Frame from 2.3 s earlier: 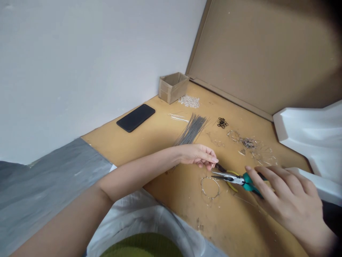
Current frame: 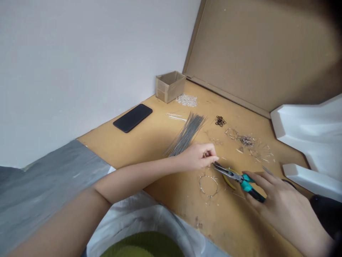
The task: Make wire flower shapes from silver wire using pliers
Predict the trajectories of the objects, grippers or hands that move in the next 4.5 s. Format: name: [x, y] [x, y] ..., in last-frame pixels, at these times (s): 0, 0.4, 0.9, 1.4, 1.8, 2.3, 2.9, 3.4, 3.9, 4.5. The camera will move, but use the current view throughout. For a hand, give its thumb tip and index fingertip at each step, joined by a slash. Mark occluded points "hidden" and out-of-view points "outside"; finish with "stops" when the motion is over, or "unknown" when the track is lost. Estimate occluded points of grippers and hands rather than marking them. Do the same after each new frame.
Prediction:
green-handled long-nose pliers: [243, 181] [240, 179] [240, 180] [246, 170] [241, 170] [244, 169] [247, 170] stops
thin silver wire strand: [217, 161] [218, 161] [219, 162] [220, 158] [219, 160] [219, 161] [218, 167] [219, 168] stops
left hand: [219, 159]/[213, 161] [218, 160]/[212, 162] [218, 161]/[212, 163] [222, 157]/[215, 157] [221, 161]/[214, 159] [222, 163]/[215, 160] [214, 163]/[209, 164] [215, 167]/[210, 166] [215, 172]/[214, 173] [216, 173]/[213, 174]
right hand: [249, 186]/[246, 174] [244, 185]/[243, 174] [245, 185]/[244, 175] [242, 175]/[249, 172] [237, 172]/[244, 169] [237, 170]/[241, 166] [222, 172]/[217, 170] [220, 172]/[218, 174] [225, 170]/[226, 171] [223, 171]/[223, 172]

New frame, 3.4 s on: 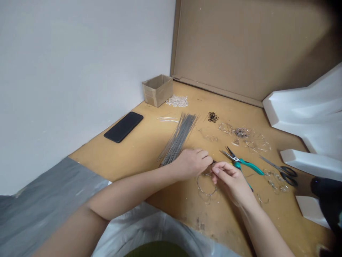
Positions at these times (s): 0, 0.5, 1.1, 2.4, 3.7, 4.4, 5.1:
left hand: [209, 164]/[204, 164] [209, 169]/[209, 171] [210, 171]/[208, 171] [198, 171]/[196, 174] [211, 164]/[207, 168] stops
right hand: [214, 169]/[213, 171] [219, 166]/[220, 167] [216, 168]/[217, 169] [219, 165]/[218, 164] [220, 169]/[218, 169] [218, 175]/[212, 170] [218, 173]/[213, 170]

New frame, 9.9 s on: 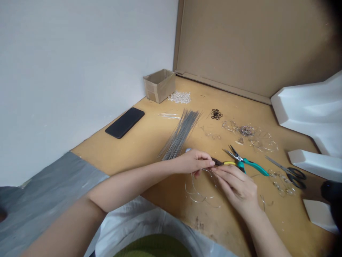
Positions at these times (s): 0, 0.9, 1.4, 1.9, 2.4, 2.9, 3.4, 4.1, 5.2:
thin silver wire strand: [212, 168] [221, 165] [223, 165] [218, 166] [222, 165] stops
looped silver wire with tube beads: [202, 185] [207, 178] [206, 175] [205, 176] [206, 173] [207, 172] stops
left hand: [218, 164]/[211, 171] [218, 163]/[212, 167] [216, 162]/[210, 167] [212, 160]/[211, 165] [213, 158]/[208, 165] [213, 156]/[207, 165] [212, 153]/[207, 165] [212, 150]/[214, 161] [213, 151]/[213, 161]
right hand: [219, 176]/[212, 172] [226, 169]/[223, 168] [228, 168]/[224, 167] [224, 175]/[219, 170] [225, 168]/[224, 164] stops

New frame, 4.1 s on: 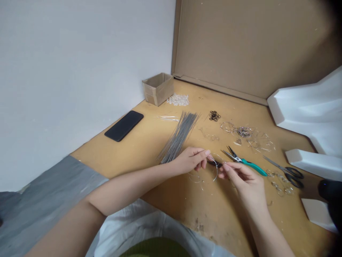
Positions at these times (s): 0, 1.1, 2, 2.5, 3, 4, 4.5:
thin silver wire strand: [221, 165] [221, 165] [217, 165] [213, 167] [212, 164] stops
left hand: [210, 151]/[212, 162] [210, 152]/[211, 162] [210, 155]/[206, 168] [208, 160]/[217, 160] [207, 168]/[218, 159] [212, 162]/[212, 167] [211, 162]/[208, 169]
right hand: [224, 167]/[224, 165] [224, 167]/[223, 165] [221, 171]/[218, 168] [218, 175]/[212, 170] [215, 175]/[211, 167] [220, 172]/[216, 166] [219, 173]/[214, 166]

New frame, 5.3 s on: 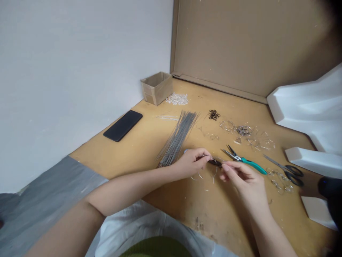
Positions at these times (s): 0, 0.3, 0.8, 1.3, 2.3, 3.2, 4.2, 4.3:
thin silver wire strand: [221, 165] [222, 165] [224, 165] [223, 165] [225, 162] [215, 166] [211, 173] [211, 173]
looped silver wire with tube beads: [206, 171] [208, 168] [209, 172] [210, 171] [211, 175] [206, 175] [200, 184] [199, 184]
left hand: [211, 158]/[210, 162] [211, 156]/[210, 159] [214, 155]/[209, 160] [215, 155]/[210, 160] [210, 158]/[209, 160] [208, 167]/[213, 160] [212, 179]/[207, 180] [213, 179]/[205, 179]
right hand: [224, 167]/[223, 165] [224, 167]/[223, 168] [226, 167]/[223, 168] [226, 167]/[223, 167] [228, 165]/[227, 163] [218, 169]/[216, 168] [214, 172]/[212, 173] [214, 172]/[212, 173]

